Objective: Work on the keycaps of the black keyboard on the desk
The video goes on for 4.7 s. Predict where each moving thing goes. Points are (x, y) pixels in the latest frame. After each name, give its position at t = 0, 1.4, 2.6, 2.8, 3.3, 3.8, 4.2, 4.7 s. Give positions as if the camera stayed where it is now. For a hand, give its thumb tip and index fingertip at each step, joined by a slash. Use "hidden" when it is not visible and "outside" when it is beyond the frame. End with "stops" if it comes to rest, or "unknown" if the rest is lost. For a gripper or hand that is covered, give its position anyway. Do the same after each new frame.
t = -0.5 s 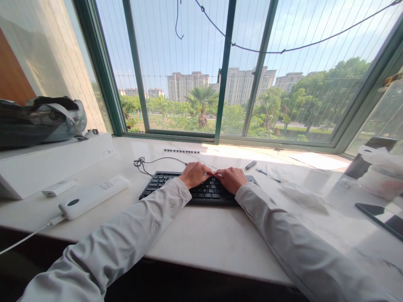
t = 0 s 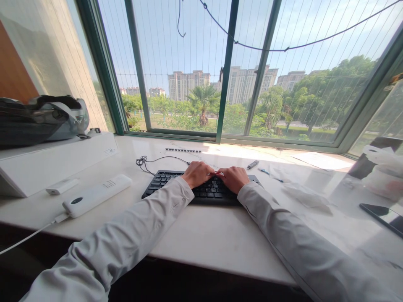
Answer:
left hand: (215, 174)/(213, 175) (209, 177)/(214, 178) (208, 176)/(215, 176) (208, 176)/(215, 175) (201, 169)/(206, 170) (196, 160)/(198, 160) (201, 151)/(204, 147) (203, 151)/(202, 153)
right hand: (218, 174)/(218, 172) (217, 178)/(220, 180) (217, 176)/(220, 179) (218, 175)/(218, 175) (218, 175)/(219, 177) (224, 172)/(222, 173) (226, 173)/(227, 175) (226, 174)/(227, 176)

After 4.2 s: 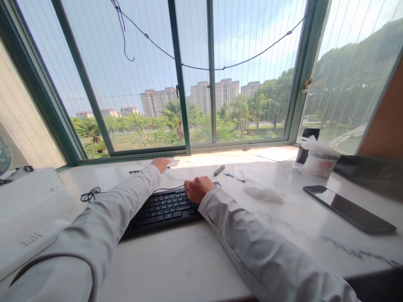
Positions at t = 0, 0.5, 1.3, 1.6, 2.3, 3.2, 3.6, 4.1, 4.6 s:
small black keycap: hidden hidden (172, 170) (169, 175) (168, 180) (174, 186) (174, 186) (177, 186) (175, 191)
left hand: (167, 167)/(171, 163) (171, 167)/(170, 170) (172, 172)/(173, 169) (171, 178)/(171, 173) (168, 183)/(168, 180) (174, 190)/(178, 179) (173, 189)/(178, 178) (173, 188)/(178, 187) (171, 192)/(175, 192)
right hand: (186, 187)/(190, 189) (186, 188)/(190, 189) (190, 185)/(191, 186) (189, 186)/(191, 185) (183, 186)/(183, 187) (177, 185)/(179, 184) (177, 185)/(180, 184) (178, 185)/(181, 184) (179, 191)/(178, 189)

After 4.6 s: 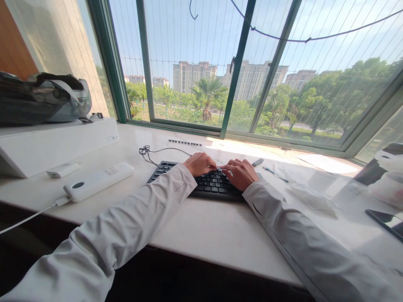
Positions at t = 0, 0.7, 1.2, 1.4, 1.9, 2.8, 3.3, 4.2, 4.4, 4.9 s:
left hand: (216, 169)/(217, 170) (214, 169)/(216, 169) (214, 169)/(216, 169) (214, 169)/(215, 169) (213, 169)/(215, 170) (213, 170)/(213, 171) (206, 162)/(209, 162) (202, 161)/(204, 162) (200, 160)/(202, 160) (199, 144)/(198, 142)
right hand: (224, 170)/(220, 167) (223, 171)/(218, 169) (224, 171)/(218, 168) (224, 171)/(218, 168) (224, 171)/(218, 169) (218, 173)/(219, 177) (221, 169)/(216, 163) (228, 170)/(222, 170) (230, 170)/(225, 171) (231, 170)/(227, 171)

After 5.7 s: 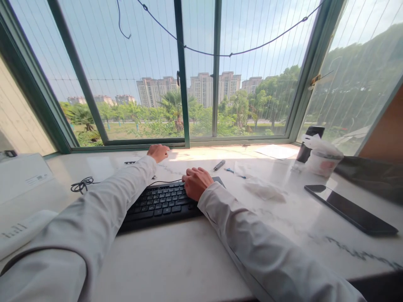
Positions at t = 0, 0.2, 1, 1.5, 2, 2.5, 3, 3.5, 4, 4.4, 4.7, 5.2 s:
small black keycap: hidden hidden (169, 173) (173, 179) stops
left hand: (169, 156)/(170, 153) (170, 152)/(173, 146) (169, 177)/(173, 165) (171, 182)/(177, 168) (172, 185)/(177, 171) (171, 182)/(174, 177) stops
right hand: (186, 182)/(185, 183) (186, 180)/(184, 180) (183, 174)/(185, 174) (173, 178)/(177, 180) (174, 181)/(177, 181) (176, 181)/(178, 178) (177, 180)/(177, 178) (177, 180)/(178, 177) (177, 181)/(178, 179) stops

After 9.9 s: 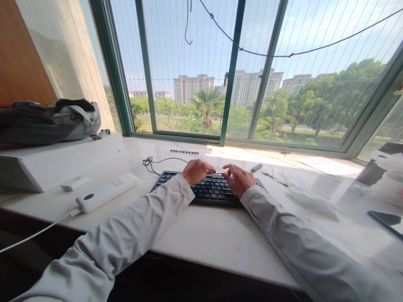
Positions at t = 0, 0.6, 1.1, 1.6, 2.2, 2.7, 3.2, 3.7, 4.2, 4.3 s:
left hand: (212, 172)/(215, 171) (209, 176)/(212, 175) (207, 177)/(211, 177) (205, 174)/(211, 174) (203, 175)/(210, 176) (202, 171)/(210, 173) (188, 158)/(190, 157) (203, 153)/(202, 151) (204, 150)/(203, 151) (206, 147)/(207, 146)
right hand: (223, 173)/(223, 169) (223, 176)/(222, 174) (221, 177)/(221, 177) (216, 179)/(215, 177) (219, 177)/(217, 175) (221, 176)/(220, 175) (226, 176)/(225, 177) (227, 175)/(228, 177) stops

